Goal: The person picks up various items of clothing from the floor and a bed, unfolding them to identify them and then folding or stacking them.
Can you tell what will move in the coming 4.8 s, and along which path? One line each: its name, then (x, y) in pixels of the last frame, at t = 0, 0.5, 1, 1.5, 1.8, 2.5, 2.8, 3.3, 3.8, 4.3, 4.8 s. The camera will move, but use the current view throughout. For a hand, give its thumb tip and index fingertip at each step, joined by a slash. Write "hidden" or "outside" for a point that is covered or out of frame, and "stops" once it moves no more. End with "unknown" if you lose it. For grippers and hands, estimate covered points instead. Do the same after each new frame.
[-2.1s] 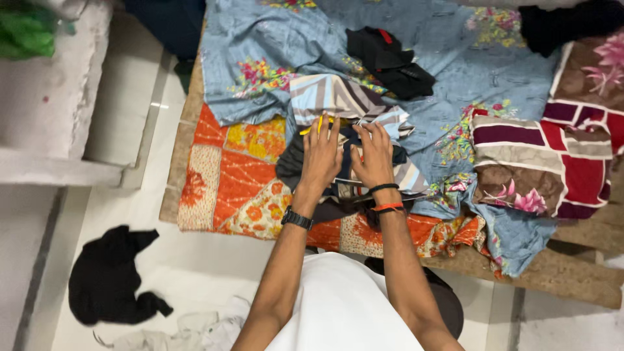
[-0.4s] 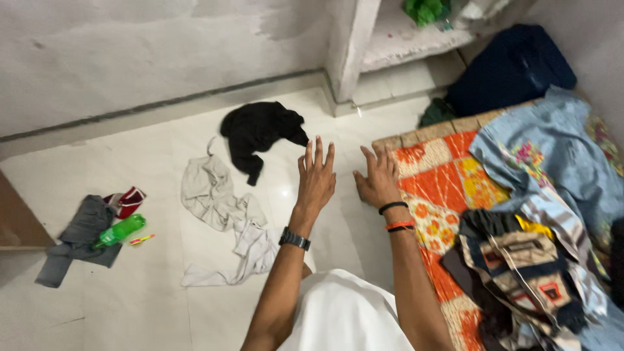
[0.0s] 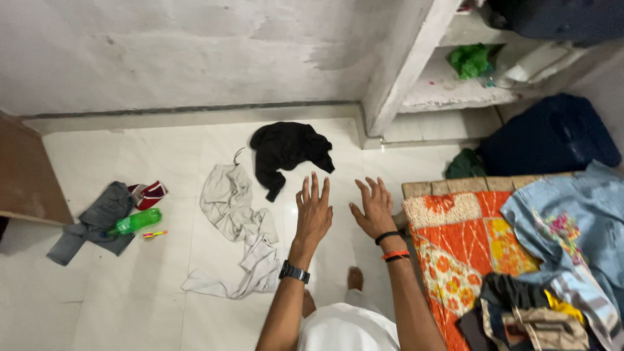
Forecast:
black buttoned jacket: (288, 149) (288, 149) (288, 149) (288, 149) (288, 149) (288, 149) (288, 149) (288, 149) (289, 154) (278, 118) (305, 85)
left hand: (331, 208)/(326, 179) (335, 166)/(328, 136) (340, 138)/(332, 110) (320, 109)/(309, 83) (301, 97)/(288, 73) (288, 100)/(272, 85) (285, 110)/(268, 98) (298, 158)/(286, 150) (293, 168)/(285, 164) (286, 142)/(281, 135) (284, 103)/(283, 90)
right hand: (351, 207)/(358, 182) (346, 162)/(348, 138) (350, 135)/(350, 112) (329, 111)/(329, 90) (317, 94)/(317, 73) (309, 101)/(306, 85) (304, 110)/(300, 99) (314, 161)/(306, 156) (312, 166)/(307, 163) (303, 132)/(299, 126) (323, 65)/(316, 52)

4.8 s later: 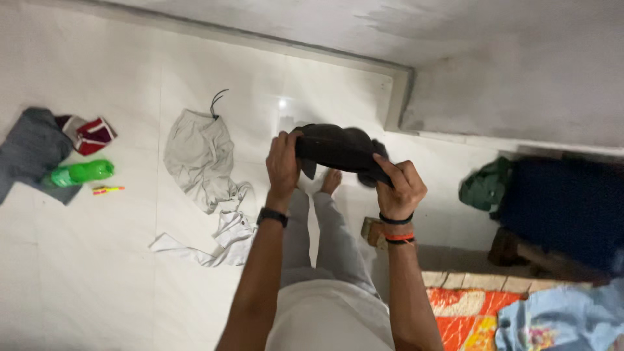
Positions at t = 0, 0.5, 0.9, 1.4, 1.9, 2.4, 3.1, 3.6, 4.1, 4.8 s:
black buttoned jacket: (339, 148) (452, 223) outside outside outside outside outside outside outside outside
left hand: (295, 158)/(298, 136) (371, 173)/(376, 155) (563, 330)/outside outside outside outside outside outside outside outside
right hand: (384, 172)/(381, 155) (529, 286)/(555, 281) outside outside outside outside outside outside outside outside

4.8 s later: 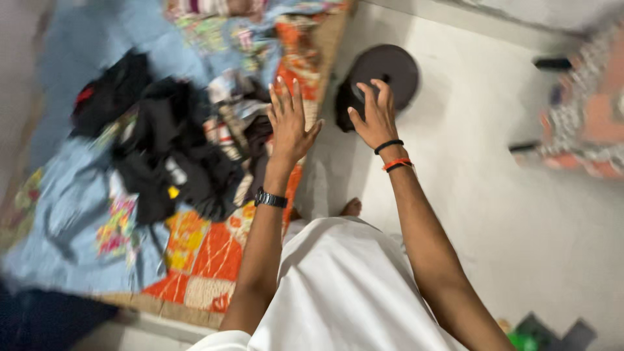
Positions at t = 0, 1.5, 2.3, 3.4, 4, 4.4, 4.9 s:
white buttoned trousers: hidden (398, 264) (398, 264) (398, 264) (403, 262) (426, 288) (450, 340)
left hand: (323, 121)/(293, 82) (515, 266)/(572, 270) (497, 327)/(534, 339) (404, 272)/(415, 285) (394, 263)/(400, 262) (431, 282)/(432, 279) (470, 348)/(463, 338)
right hand: (351, 111)/(361, 85) (466, 315)/(478, 341) (437, 326)/(442, 349) (389, 259)/(381, 277) (386, 257)/(392, 259) (405, 273)/(398, 283) (450, 347)/outside

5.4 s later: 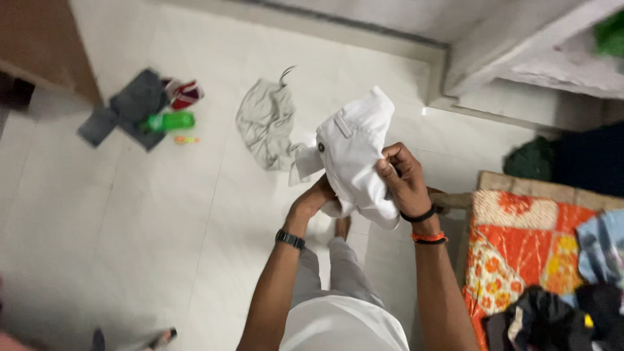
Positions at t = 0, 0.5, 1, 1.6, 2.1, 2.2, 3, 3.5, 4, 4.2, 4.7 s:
white buttoned trousers: (356, 156) (529, 148) outside outside outside outside outside outside outside stops
left hand: (338, 173)/(348, 170) (553, 157)/(538, 123) outside outside outside outside outside outside outside outside outside
right hand: (381, 159)/(382, 162) (607, 192)/(615, 155) outside outside outside outside outside outside outside outside outside

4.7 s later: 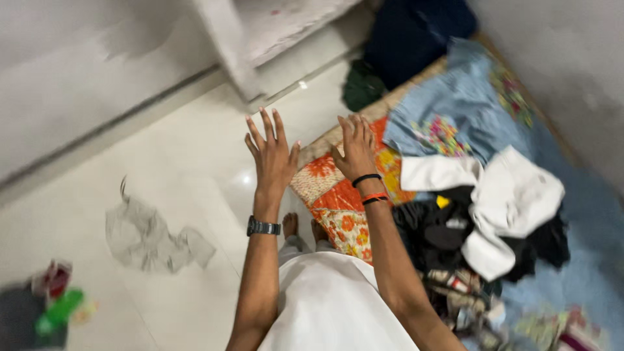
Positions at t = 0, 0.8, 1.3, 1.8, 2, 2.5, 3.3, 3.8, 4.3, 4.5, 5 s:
pale grey drawstring pants: (146, 237) (146, 237) (146, 237) (146, 237) (146, 237) (146, 237) (146, 237) (149, 234) (114, 245) (79, 234) (41, 197)
left hand: (300, 143)/(274, 114) (110, 260)/(58, 279) (55, 324)/outside outside outside outside (107, 244)/(82, 241) (135, 248)/(119, 255) (83, 257)/(86, 255) (43, 247)/(45, 243) outside
right hand: (333, 149)/(342, 118) (146, 228)/(113, 208) (83, 273)/(42, 262) (18, 276)/outside (2, 264)/outside outside (125, 248)/(116, 235) (150, 241)/(151, 231) (120, 237)/(116, 232) (83, 228)/(76, 220) (36, 206)/(45, 182)

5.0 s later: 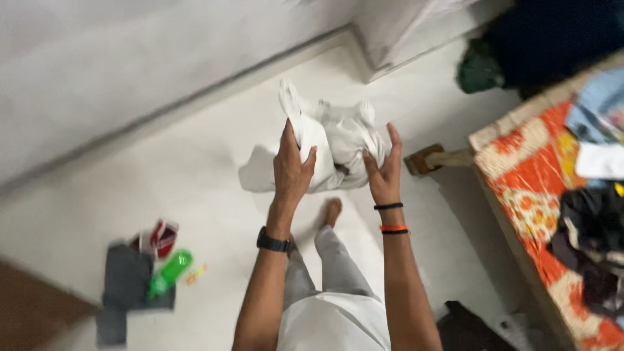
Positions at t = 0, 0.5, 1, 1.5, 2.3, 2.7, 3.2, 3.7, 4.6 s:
pale grey drawstring pants: (333, 144) (486, 148) (572, 183) outside outside outside outside outside outside
left hand: (316, 146)/(289, 116) (513, 146)/(533, 130) outside outside outside outside outside outside (532, 80)/(530, 40)
right hand: (367, 153)/(385, 127) (530, 185)/(589, 165) outside outside outside outside outside outside (538, 68)/(570, 29)

